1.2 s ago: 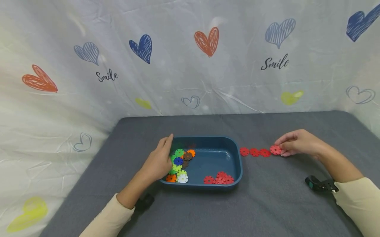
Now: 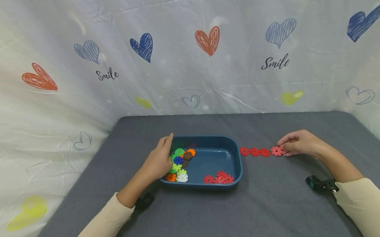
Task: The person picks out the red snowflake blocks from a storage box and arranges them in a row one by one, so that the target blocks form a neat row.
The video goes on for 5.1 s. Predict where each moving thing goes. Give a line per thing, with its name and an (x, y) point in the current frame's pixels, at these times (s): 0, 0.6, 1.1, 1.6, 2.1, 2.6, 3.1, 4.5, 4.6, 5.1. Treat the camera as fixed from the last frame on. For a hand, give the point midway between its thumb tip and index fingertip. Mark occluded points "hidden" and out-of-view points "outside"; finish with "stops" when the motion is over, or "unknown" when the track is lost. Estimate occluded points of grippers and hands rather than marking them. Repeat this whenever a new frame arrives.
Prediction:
red snowflake block: (209, 179) (209, 179) (209, 179) (209, 179) (209, 179) (213, 178) (209, 173) (205, 165) stops
right hand: (278, 148) (284, 148) (259, 142) (220, 159) (206, 184) (212, 183) (204, 174) (204, 162) stops

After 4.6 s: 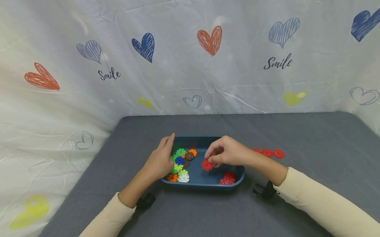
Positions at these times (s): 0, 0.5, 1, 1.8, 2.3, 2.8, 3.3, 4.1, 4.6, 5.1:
red snowflake block: (207, 165) (208, 163) (210, 160) (219, 157) (227, 153) (241, 148) (255, 149) (277, 150) (291, 151) (295, 151)
right hand: (207, 162) (208, 159) (210, 156) (220, 153) (228, 150) (242, 144) (257, 146) (280, 147) (292, 149) (297, 149)

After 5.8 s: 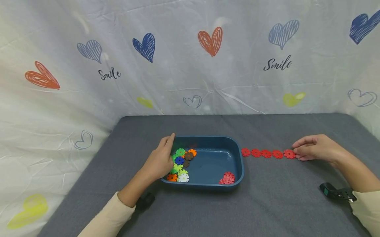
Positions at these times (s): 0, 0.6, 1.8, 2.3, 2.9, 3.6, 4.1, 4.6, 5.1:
red snowflake block: (229, 177) (229, 177) hidden (224, 176) (220, 174) (215, 175) (214, 172) (216, 166) (219, 160)
right hand: (292, 150) (290, 148) (219, 182) (225, 182) (214, 181) (212, 175) (213, 168) (216, 163) (219, 156)

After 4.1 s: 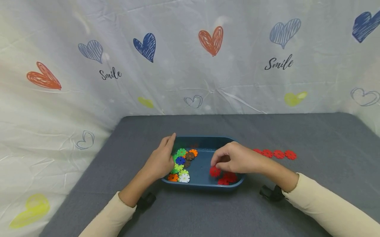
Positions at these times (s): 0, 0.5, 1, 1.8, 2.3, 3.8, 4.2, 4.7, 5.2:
red snowflake block: (215, 172) (217, 166) (219, 160) (233, 153) (249, 151) (300, 151) (302, 153) stops
right hand: (214, 168) (217, 163) (220, 156) (235, 149) (250, 148) (299, 148) (302, 150) (304, 152) (306, 148)

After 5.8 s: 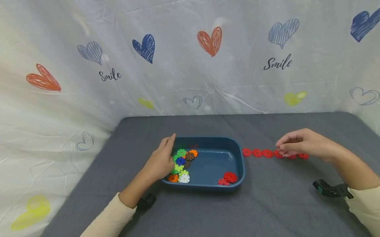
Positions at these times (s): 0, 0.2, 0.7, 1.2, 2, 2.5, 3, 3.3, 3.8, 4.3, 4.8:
red snowflake block: (223, 182) (223, 182) (223, 182) (223, 182) (215, 181) (210, 171) (209, 167) (209, 168) (208, 166) (211, 165) (221, 159)
right hand: (278, 148) (256, 151) (227, 157) (217, 182) (211, 182) (207, 171) (206, 165) (206, 166) (206, 163) (211, 160) (221, 155)

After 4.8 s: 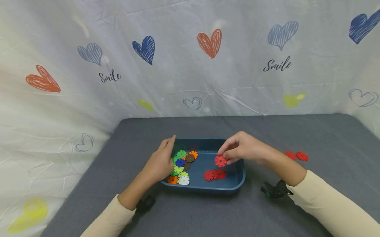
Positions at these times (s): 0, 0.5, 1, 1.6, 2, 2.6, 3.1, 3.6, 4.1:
red snowflake block: (221, 161) (238, 156) (264, 153) (295, 151) (312, 153) (315, 155) (314, 156) (314, 156) hidden
right hand: (221, 156) (238, 152) (264, 148) (295, 147) (310, 149) (313, 148) (314, 147) (298, 145) (251, 140)

